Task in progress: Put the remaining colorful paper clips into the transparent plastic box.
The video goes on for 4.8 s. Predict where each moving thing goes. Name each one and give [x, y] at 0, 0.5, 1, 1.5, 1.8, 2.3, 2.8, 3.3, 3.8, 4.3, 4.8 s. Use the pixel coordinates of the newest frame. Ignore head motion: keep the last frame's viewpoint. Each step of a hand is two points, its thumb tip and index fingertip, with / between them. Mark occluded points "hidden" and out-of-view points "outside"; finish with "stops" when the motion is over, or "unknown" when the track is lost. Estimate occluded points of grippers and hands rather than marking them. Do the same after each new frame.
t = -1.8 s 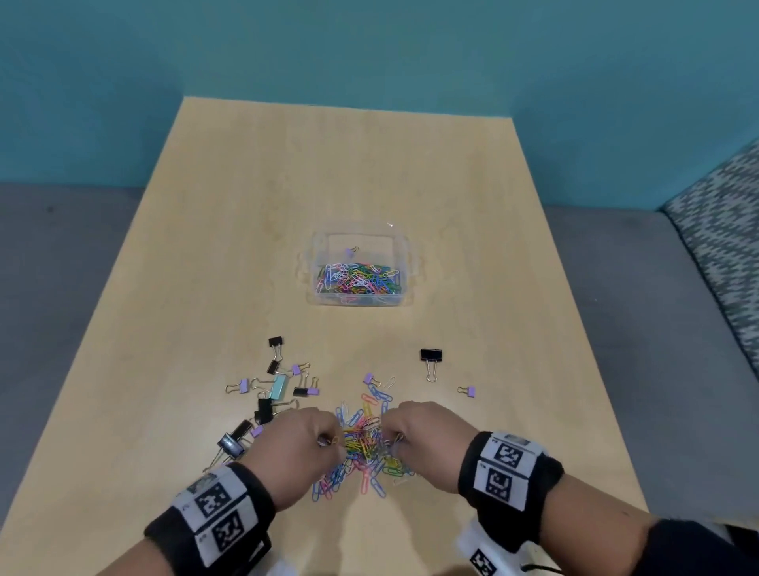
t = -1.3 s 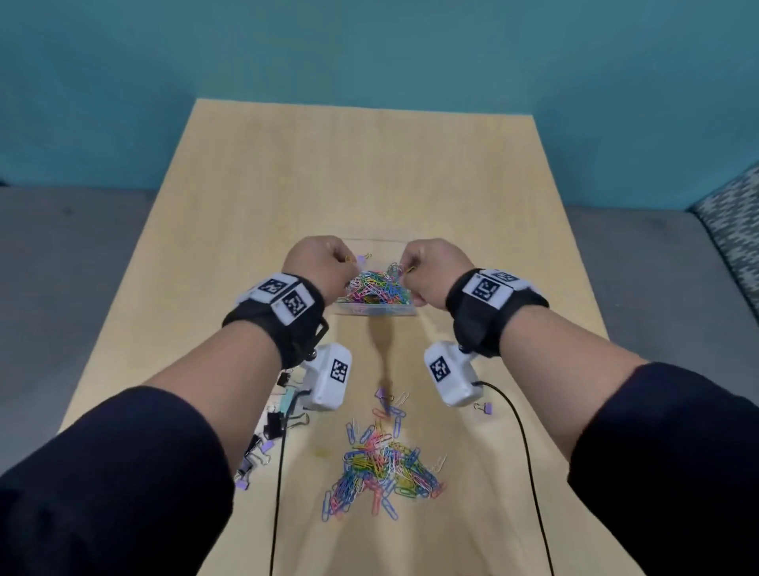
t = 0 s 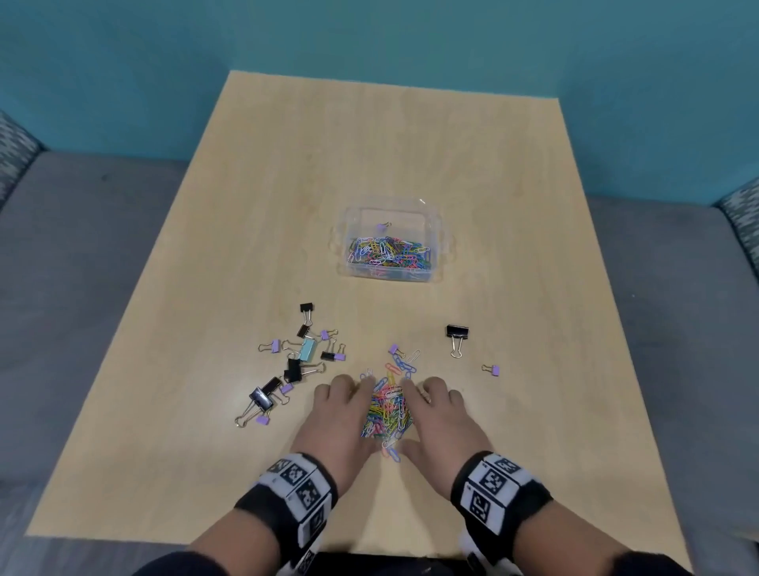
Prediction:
colorful paper clips: [387, 411] [392, 409] [389, 408] [392, 400] [392, 400] [387, 407] [386, 389] [396, 389] [391, 395] stops
left hand: [382, 439]/[374, 377] [369, 399]/[370, 400] [373, 386]/[373, 388] [377, 248]/[375, 227] [364, 418]/[357, 433] [360, 445]/[351, 394] [375, 392]/[385, 378] [379, 381]/[371, 381] [384, 306]/[377, 307] [359, 258]/[361, 257] [373, 330]/[373, 307]
right hand: [399, 442]/[403, 381] [432, 414]/[410, 404] [424, 390]/[425, 395] [420, 242]/[416, 229] [448, 418]/[441, 424] [429, 428]/[425, 394] [415, 405]/[395, 382] [423, 387]/[419, 386] [427, 316]/[422, 316] [435, 262]/[427, 259] [453, 420]/[426, 385]

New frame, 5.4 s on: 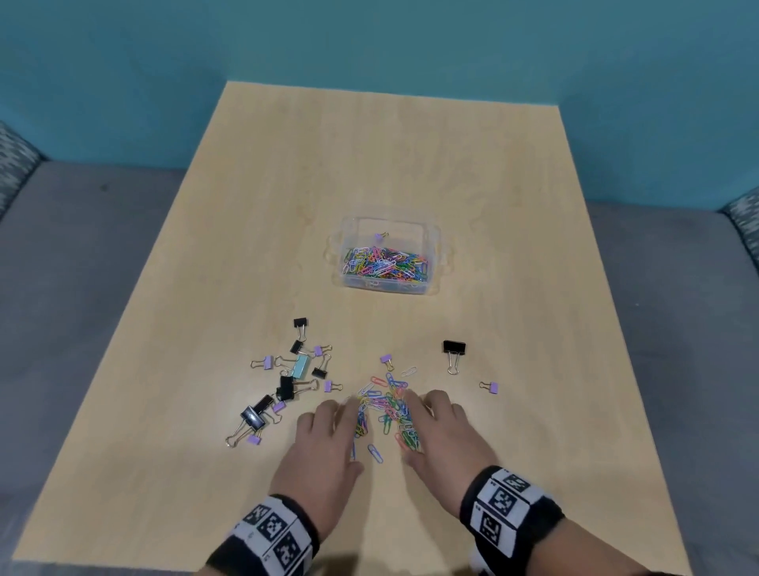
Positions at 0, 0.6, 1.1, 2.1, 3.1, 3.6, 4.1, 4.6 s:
left hand: [361, 479]/[355, 408] [360, 417]/[368, 412] [369, 401]/[368, 406] [374, 416]/[385, 389] [370, 414]/[373, 404] [362, 406]/[358, 414] [370, 259]/[372, 262] [326, 435]/[326, 425]
right hand: [404, 453]/[404, 393] [423, 421]/[401, 408] [414, 410]/[412, 412] [439, 419]/[412, 387] [417, 423]/[396, 413] [416, 413]/[416, 418] [413, 265]/[411, 269] [467, 423]/[463, 400]

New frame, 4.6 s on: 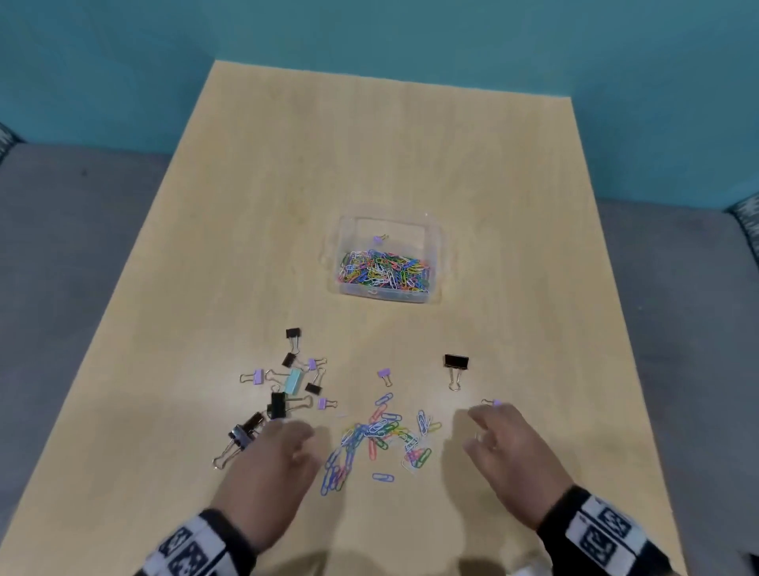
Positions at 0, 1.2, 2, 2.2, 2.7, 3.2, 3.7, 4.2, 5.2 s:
colorful paper clips: [377, 439] [379, 434] [384, 452] [384, 452] [384, 452] [380, 453] [385, 456] [385, 436] [385, 441]
left hand: [320, 459]/[320, 447] [369, 432]/[373, 426] [369, 415]/[365, 419] [364, 308]/[360, 310] [351, 370]/[360, 358] [360, 471]/[358, 431] [363, 476]/[364, 423] [369, 436]/[376, 431] [363, 295]/[365, 295]
right hand: [469, 445]/[465, 419] [406, 433]/[390, 426] [419, 409]/[412, 411] [431, 307]/[425, 306] [437, 360]/[421, 358] [415, 479]/[393, 446] [407, 479]/[396, 427] [409, 441]/[395, 434] [416, 303]/[423, 310]

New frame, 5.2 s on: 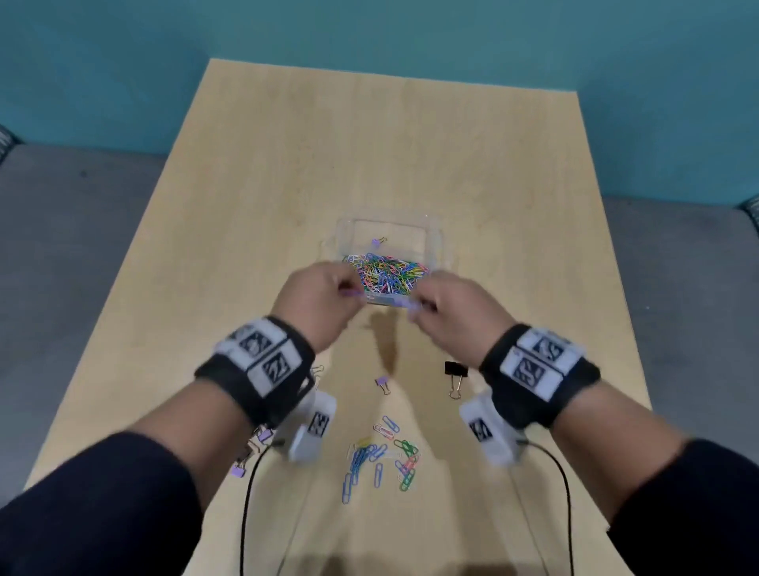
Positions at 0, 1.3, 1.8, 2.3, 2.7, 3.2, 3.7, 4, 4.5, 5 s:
colorful paper clips: [381, 456] [382, 455] [381, 444] [386, 445] [391, 449] [391, 449] [394, 448] [391, 442] [385, 434] [390, 440]
left hand: [358, 303]/[360, 303] [367, 466]/[363, 419] [359, 438]/[364, 440] [357, 430]/[359, 438] [357, 319]/[357, 323] [355, 360]/[353, 351] [383, 459]/[368, 437] [366, 447]/[362, 414] [375, 436]/[381, 425] [360, 433]/[368, 434]
right hand: [413, 312]/[421, 319] [396, 469]/[394, 421] [411, 451]/[399, 446] [411, 434]/[413, 443] [421, 323]/[425, 330] [435, 362]/[428, 352] [401, 455]/[416, 438] [415, 455]/[419, 430] [397, 432]/[396, 431] [410, 431]/[413, 439]

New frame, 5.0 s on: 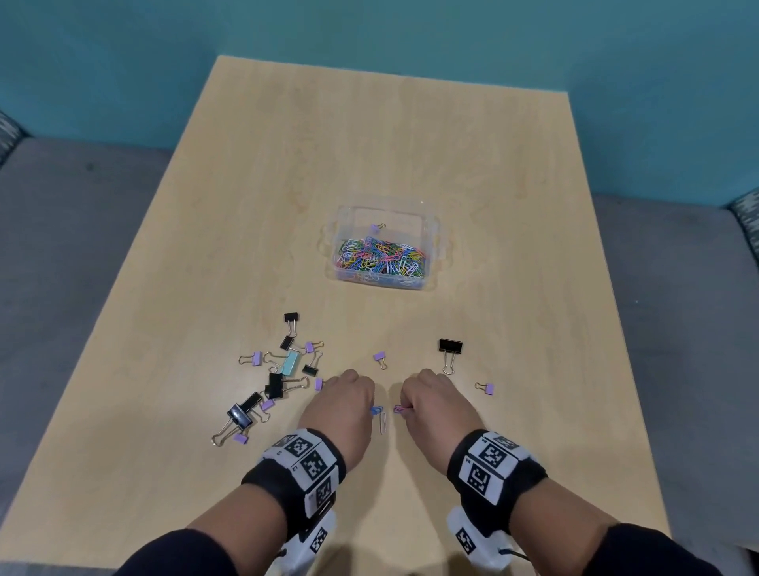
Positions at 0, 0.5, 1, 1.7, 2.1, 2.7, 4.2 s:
colorful paper clips: [387, 411] [389, 397] [388, 398] [388, 398] [389, 404] [387, 386] [390, 245]
left hand: [358, 404]/[365, 405] [357, 396]/[366, 396] [356, 337]/[356, 333] [346, 438]/[353, 422] [359, 414]/[356, 414] [351, 390]/[351, 388] [365, 248]/[364, 238]
right hand: [406, 404]/[408, 410] [423, 403]/[413, 396] [423, 335]/[425, 332] [416, 429]/[437, 423] [423, 418]/[412, 416] [413, 387]/[413, 385] [413, 259]/[411, 250]

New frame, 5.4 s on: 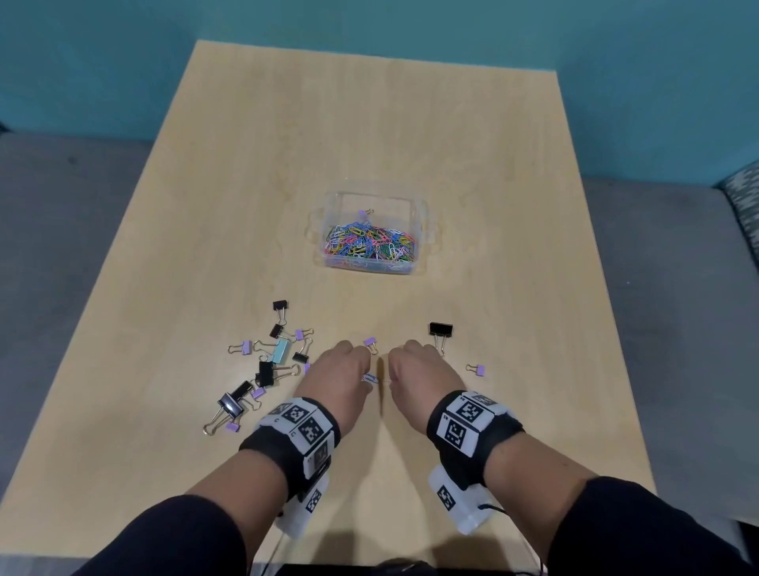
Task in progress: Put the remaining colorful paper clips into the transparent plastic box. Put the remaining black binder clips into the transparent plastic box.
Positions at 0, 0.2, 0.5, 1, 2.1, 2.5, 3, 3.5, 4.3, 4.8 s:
colorful paper clips: [371, 379] [371, 382] hidden hidden [376, 227] [369, 244] stops
left hand: [368, 378]/[362, 374] [368, 378]/[360, 377] [365, 379]/[365, 376] [349, 384]/[370, 373] [347, 226]/[354, 215] [276, 309]/[261, 299] [297, 308]/[284, 303] [272, 288]/[277, 288] [230, 352]/[235, 332] [245, 342]/[238, 337]
right hand: [402, 377]/[397, 379] [407, 383]/[400, 385] [413, 385]/[392, 380] [410, 381]/[393, 379] [402, 230]/[394, 220] [471, 346]/[478, 337] [470, 371]/[461, 359] [475, 360]/[465, 358] [431, 322]/[442, 317] [458, 330]/[451, 329]

